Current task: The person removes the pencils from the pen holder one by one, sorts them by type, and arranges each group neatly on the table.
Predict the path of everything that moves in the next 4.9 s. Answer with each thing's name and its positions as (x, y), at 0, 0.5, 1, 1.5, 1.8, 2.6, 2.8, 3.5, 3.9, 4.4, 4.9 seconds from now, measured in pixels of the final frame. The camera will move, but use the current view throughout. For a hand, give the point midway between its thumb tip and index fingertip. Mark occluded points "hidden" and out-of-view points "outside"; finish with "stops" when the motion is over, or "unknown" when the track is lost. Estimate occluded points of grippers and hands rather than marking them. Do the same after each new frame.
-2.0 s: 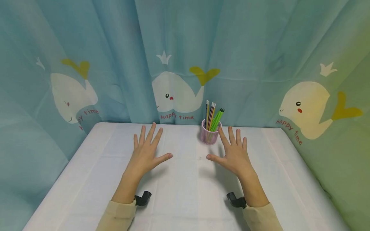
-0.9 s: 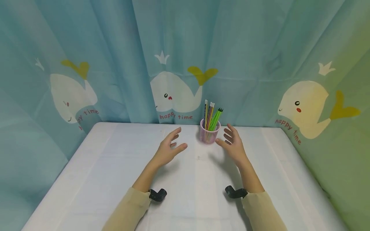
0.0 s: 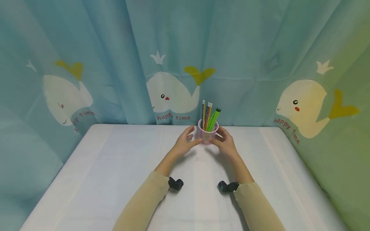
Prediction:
pink pen holder with pencils: (207, 133) (207, 133) (206, 136) (203, 141) (200, 143) (194, 152) (192, 155) (185, 161) (184, 167) (184, 169) (184, 170)
left hand: (197, 132) (202, 132) (200, 134) (196, 138) (193, 140) (188, 148) (186, 151) (180, 158) (179, 163) stops
right hand: (213, 133) (212, 132) (210, 135) (208, 139) (205, 142) (199, 150) (197, 152) (192, 159) (191, 164) (195, 152) (192, 150)

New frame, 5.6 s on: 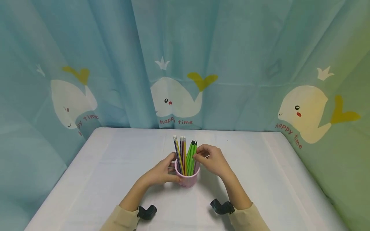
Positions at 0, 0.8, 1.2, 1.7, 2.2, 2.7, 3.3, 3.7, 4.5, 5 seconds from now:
green pencil: (194, 158) (195, 158) (196, 156) (199, 152) (206, 148) (211, 150) (211, 155) (210, 158) (210, 166) (211, 169)
right hand: (195, 156) (197, 154) (199, 152) (203, 147) (209, 141) (213, 141) (212, 144) (211, 148) (209, 155) (209, 158)

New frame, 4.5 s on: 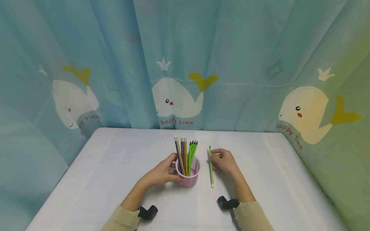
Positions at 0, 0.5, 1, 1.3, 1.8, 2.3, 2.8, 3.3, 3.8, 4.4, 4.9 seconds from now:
right hand: (210, 156) (210, 158) (210, 160) (210, 160) (210, 159) (204, 153) (199, 152) (195, 153) (196, 154) (198, 152) (199, 149)

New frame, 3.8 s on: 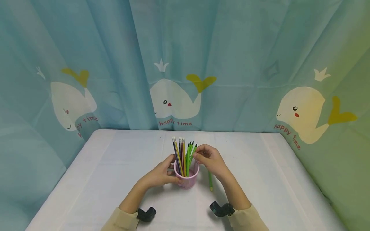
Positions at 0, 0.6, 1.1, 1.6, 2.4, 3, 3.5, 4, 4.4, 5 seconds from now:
green pencil: (192, 158) (192, 158) (193, 157) (195, 155) (202, 152) (206, 151) (211, 149) (218, 148) (222, 148) (223, 152)
right hand: (194, 154) (196, 153) (197, 149) (199, 147) (206, 141) (211, 140) (216, 137) (223, 136) (226, 137) (225, 139)

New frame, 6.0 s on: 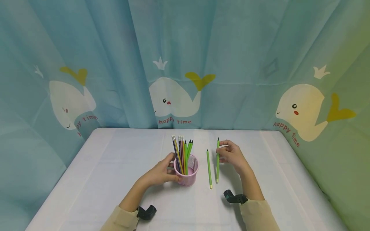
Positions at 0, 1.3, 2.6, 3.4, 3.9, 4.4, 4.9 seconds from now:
green pencil: (218, 160) (213, 168) (210, 173) stops
green pencil: (186, 158) (186, 158) (186, 158) (184, 157) (183, 157) (187, 157) (197, 151)
right hand: (218, 148) (212, 156) (196, 147) (183, 152) (182, 157) (186, 155) (198, 146)

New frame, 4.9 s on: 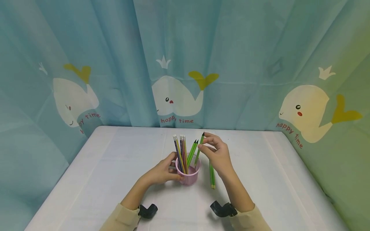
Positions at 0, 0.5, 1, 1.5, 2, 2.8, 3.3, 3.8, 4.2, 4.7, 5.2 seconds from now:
green pencil: (199, 151) (205, 144) (209, 143) (215, 142) (217, 145) (221, 148) (222, 151) (222, 155) (222, 157) (221, 160) (219, 164)
right hand: (200, 145) (208, 139) (213, 136) (217, 135) (219, 136) (223, 138) (223, 141) (223, 144) (222, 146) (220, 149) (219, 152)

